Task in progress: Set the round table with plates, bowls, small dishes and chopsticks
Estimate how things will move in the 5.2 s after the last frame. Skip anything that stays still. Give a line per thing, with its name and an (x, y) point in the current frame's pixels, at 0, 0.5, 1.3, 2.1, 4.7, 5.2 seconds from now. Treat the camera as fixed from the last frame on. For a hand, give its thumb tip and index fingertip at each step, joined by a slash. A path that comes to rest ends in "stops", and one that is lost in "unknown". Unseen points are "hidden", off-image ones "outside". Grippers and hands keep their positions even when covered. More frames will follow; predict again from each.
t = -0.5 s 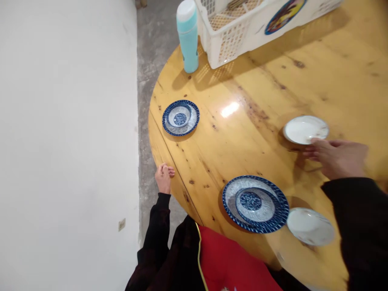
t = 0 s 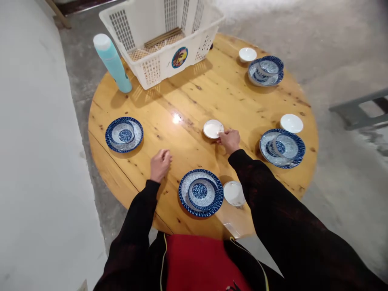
small white dish: (213, 129) (175, 151) (145, 162) (138, 164) (140, 160) (140, 160)
left hand: (170, 153)/(171, 153) (169, 156)/(170, 159) (138, 168)/(140, 170) (126, 172)/(128, 177) outside (378, 43)/(372, 47)
right hand: (219, 135)/(219, 136) (184, 151)/(185, 152) (155, 158)/(155, 160) (149, 160)/(152, 160) unknown

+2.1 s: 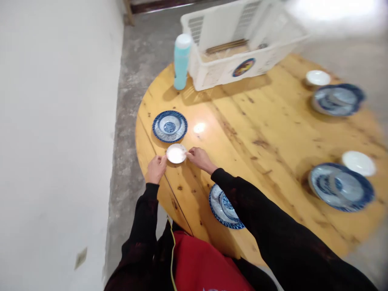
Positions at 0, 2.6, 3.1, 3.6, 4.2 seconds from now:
small white dish: (176, 154) (184, 150) stops
left hand: (164, 157)/(164, 162) outside outside outside (371, 8)/(364, 13)

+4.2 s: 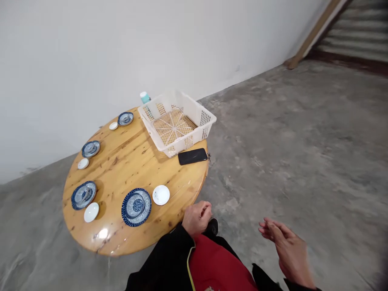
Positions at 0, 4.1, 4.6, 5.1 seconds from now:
bundle of wooden chopsticks: (189, 122) (178, 123) (179, 158) (171, 165)
left hand: (209, 208)/(212, 211) (169, 156)/(176, 149) unknown

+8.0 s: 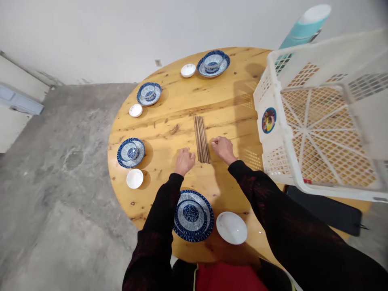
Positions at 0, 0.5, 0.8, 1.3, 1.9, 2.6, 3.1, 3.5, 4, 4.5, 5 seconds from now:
pair of wooden chopsticks: hidden hidden hidden (207, 133) (210, 150) (221, 205) (230, 222) (231, 224) (230, 223) (230, 222) (229, 219)
left hand: (192, 154)/(190, 150) (173, 174)/(175, 172) (176, 181)/(177, 177) (172, 185)/(174, 182) (197, 177)/(200, 176) (221, 237)/(220, 246) (230, 253)/(229, 262) (235, 258)/(235, 264) (234, 253)/(235, 261) (234, 252)/(234, 261) (232, 251)/(232, 259)
right hand: (214, 144)/(211, 144) (208, 144)/(209, 144) (207, 145)/(209, 144) (209, 145)/(213, 142) (207, 154)/(210, 157) (220, 199)/(220, 199) (228, 206)/(237, 209) (231, 209)/(235, 210) (229, 211)/(234, 210) (227, 207)/(234, 210) (225, 205)/(238, 209)

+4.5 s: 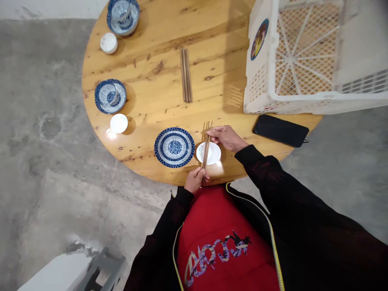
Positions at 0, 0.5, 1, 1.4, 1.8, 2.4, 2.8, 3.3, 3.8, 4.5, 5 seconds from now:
left hand: (207, 168)/(207, 175) (206, 170)/(206, 175) (207, 169)/(208, 174) (207, 170)/(207, 174) (207, 171)/(207, 173) (208, 171)/(202, 170) (190, 177)/(188, 176) (143, 185)/(146, 185) (113, 183)/(119, 183) (109, 139)/(116, 140) (111, 128)/(117, 132)
right hand: (204, 133)/(211, 137) (203, 133)/(214, 136) (203, 132)/(214, 135) (206, 131)/(213, 135) (204, 134)/(213, 136) (207, 131)/(213, 135) (237, 140)/(237, 145) (183, 174)/(186, 171) (143, 147)/(146, 150) (185, 86)/(191, 85) (185, 89)/(190, 90)

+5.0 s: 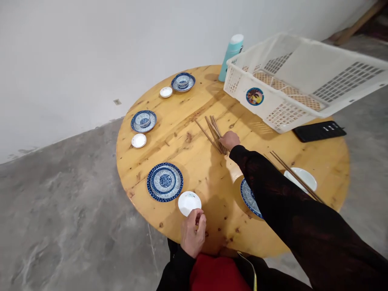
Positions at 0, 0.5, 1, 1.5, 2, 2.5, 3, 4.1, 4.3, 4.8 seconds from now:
pair of wooden chopsticks: hidden (220, 141) (180, 189) (183, 198) (184, 201) (187, 204) (187, 208) (190, 199) stops
left hand: (203, 216)/(205, 217) (174, 208)/(178, 211) (179, 210)/(178, 218) (180, 220)/(181, 227) (184, 224)/(185, 230) (188, 228)/(189, 234) (186, 230)/(179, 238) (183, 219)/(179, 225) (183, 217)/(180, 224) (182, 214)/(178, 223)
right hand: (221, 141)/(223, 140) (212, 149)/(213, 151) (174, 198)/(181, 203) (176, 208)/(180, 210) (178, 215)/(182, 217) (181, 221)/(182, 223) (182, 219)/(187, 226) (189, 185)/(197, 189) stops

